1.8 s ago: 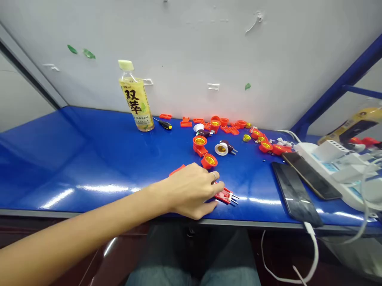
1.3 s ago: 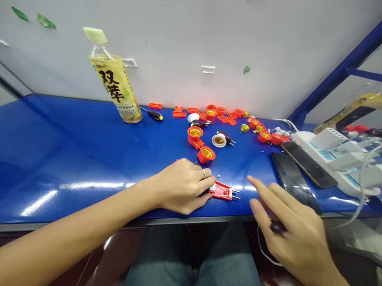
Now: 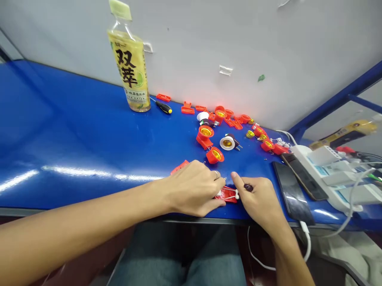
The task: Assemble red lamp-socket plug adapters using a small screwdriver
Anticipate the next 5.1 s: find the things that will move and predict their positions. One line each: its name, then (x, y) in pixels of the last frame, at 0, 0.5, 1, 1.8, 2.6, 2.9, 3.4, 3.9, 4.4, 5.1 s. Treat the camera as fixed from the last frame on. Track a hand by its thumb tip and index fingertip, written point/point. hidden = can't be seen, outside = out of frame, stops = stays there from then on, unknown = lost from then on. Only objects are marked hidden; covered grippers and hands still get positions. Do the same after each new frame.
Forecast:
red plug housing half: (227, 194) (226, 188) (227, 188) (225, 203) (224, 201) (225, 201) (224, 201) (227, 195) (226, 191) (226, 191)
red-handled small screwdriver: (248, 188) (248, 175) (262, 190) (264, 227) (255, 216) (254, 217) (250, 218) (256, 214) (266, 196) (265, 194)
white switch block with wire and pin: (219, 193) (218, 190) (219, 189) (219, 197) (218, 196) (219, 196) (218, 195) (217, 187) (210, 168) (206, 167)
metal pin with white collar: (237, 191) (236, 180) (239, 177) (242, 190) stops
left hand: (222, 202)/(212, 191) (219, 198)/(209, 188) (220, 195)/(210, 188) (215, 201)/(214, 196) (215, 195)/(219, 194) (217, 194)/(220, 195) (216, 196)/(217, 195) (219, 189)/(221, 188) (214, 168)/(213, 166) (211, 166)/(203, 167)
right hand: (230, 172)/(247, 199) (236, 162)/(248, 184) (245, 170)/(241, 176) (247, 214)/(248, 224) (265, 213)/(252, 198) (258, 216)/(254, 219) (249, 218)/(253, 229) (258, 214)/(260, 227) (263, 198)/(268, 209) (258, 195)/(262, 198)

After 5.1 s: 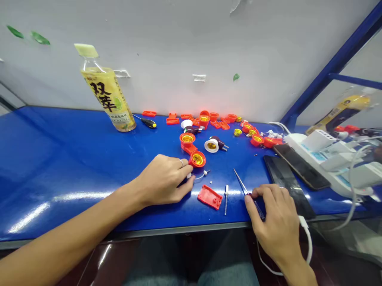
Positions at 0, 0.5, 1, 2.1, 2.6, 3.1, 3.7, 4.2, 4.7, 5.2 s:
red-handled small screwdriver: (248, 195) (248, 192) (242, 177) stops
white switch block with wire and pin: (190, 176) (188, 177) (188, 177) (188, 177) (188, 177) (189, 177) (205, 178) (206, 186) (204, 190) (203, 190)
left hand: (192, 174)/(188, 175) (190, 180)/(191, 176) (168, 197)/(173, 194) (155, 181)/(157, 180) (185, 177)/(184, 169) (192, 178)/(191, 177) (208, 181)/(207, 182) (213, 190)/(208, 188) (209, 191)/(205, 188) (204, 190)/(205, 188)
right hand: (246, 196)/(252, 198) (239, 190)/(246, 182) (238, 188)/(224, 183) (240, 188)/(235, 184) (240, 188)/(236, 185) (212, 202)/(214, 192) (224, 192)/(219, 186) (225, 200)/(222, 196) (230, 210)/(227, 213) (227, 209)/(224, 207)

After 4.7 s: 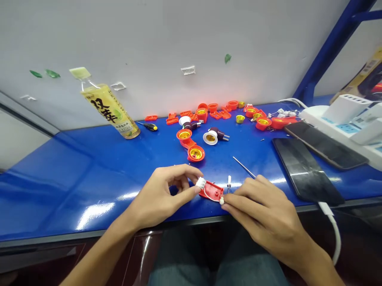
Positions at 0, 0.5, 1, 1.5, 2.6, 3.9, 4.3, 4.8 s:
left hand: (205, 184)/(203, 181) (202, 184)/(204, 181) (204, 186)/(204, 184) (202, 188)/(204, 185) (197, 191)/(205, 180) (200, 185)/(204, 184) stops
right hand: (230, 201)/(226, 205) (227, 200)/(223, 199) (226, 198)/(222, 199) (226, 198)/(221, 197) (227, 198)/(219, 197) (226, 199)/(219, 197) (225, 198)/(220, 198) (225, 198)/(220, 201)

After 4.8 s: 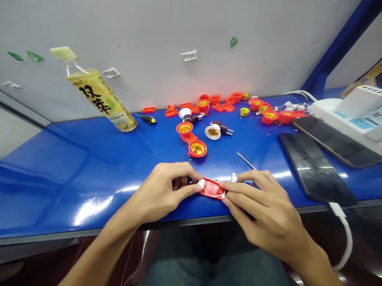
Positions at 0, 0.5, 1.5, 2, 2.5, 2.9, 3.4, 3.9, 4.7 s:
left hand: (204, 186)/(205, 186) (200, 183)/(204, 181) (202, 184)/(204, 182) (199, 185)/(202, 183) stops

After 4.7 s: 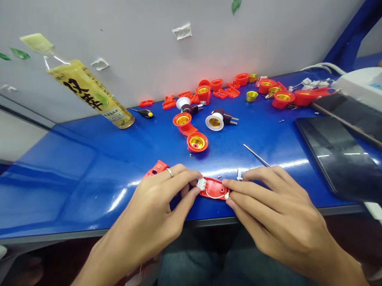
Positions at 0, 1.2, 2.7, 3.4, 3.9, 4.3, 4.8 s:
red plug housing half: (214, 188) (215, 190) (219, 196) (218, 199) (214, 198) stops
white switch block with wire and pin: (201, 184) (203, 186) (217, 202) (217, 203) (211, 202) stops
metal pin with white collar: (239, 176) (239, 176) (239, 176) (239, 176) (239, 176) (234, 178) (227, 169)
left hand: (198, 185)/(205, 183) (202, 187)/(206, 192) (207, 202)/(218, 196) (205, 200)/(211, 205) (209, 198)/(214, 196) (209, 200)/(212, 192) (209, 201)/(212, 186)
right hand: (234, 199)/(227, 199) (234, 199)/(226, 200) (247, 216)/(230, 206) (236, 213)/(235, 206) (254, 183)/(234, 175) (246, 181)/(228, 176) (228, 171)/(214, 170)

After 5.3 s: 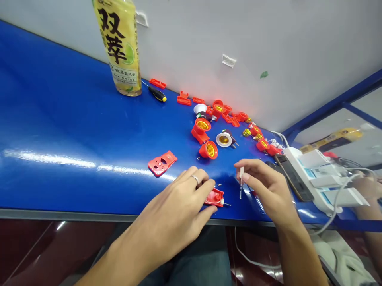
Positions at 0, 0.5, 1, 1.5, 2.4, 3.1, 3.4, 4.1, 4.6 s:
white switch block with wire and pin: (211, 202) (205, 194) (206, 194) (208, 199) (206, 195) (207, 197) (206, 195) (205, 196) (206, 191)
metal pin with white collar: (241, 176) (230, 189) (223, 193) (223, 195) (227, 195) (227, 195) (227, 196) (226, 197) (224, 193)
left hand: (210, 200)/(218, 189) (206, 198)/(218, 182) (209, 197)/(218, 184) (210, 200)/(214, 199) (201, 201)/(223, 196) (197, 202)/(226, 195) (199, 202)/(224, 196) (196, 202)/(224, 195) (210, 201)/(222, 193)
right hand: (242, 173)/(236, 168) (234, 190)/(234, 191) (229, 195)/(224, 194) (232, 197)/(226, 196) (236, 199)/(226, 197) (238, 200)/(226, 197) (237, 206)/(229, 202) (242, 202)/(227, 206) (242, 200)/(237, 193)

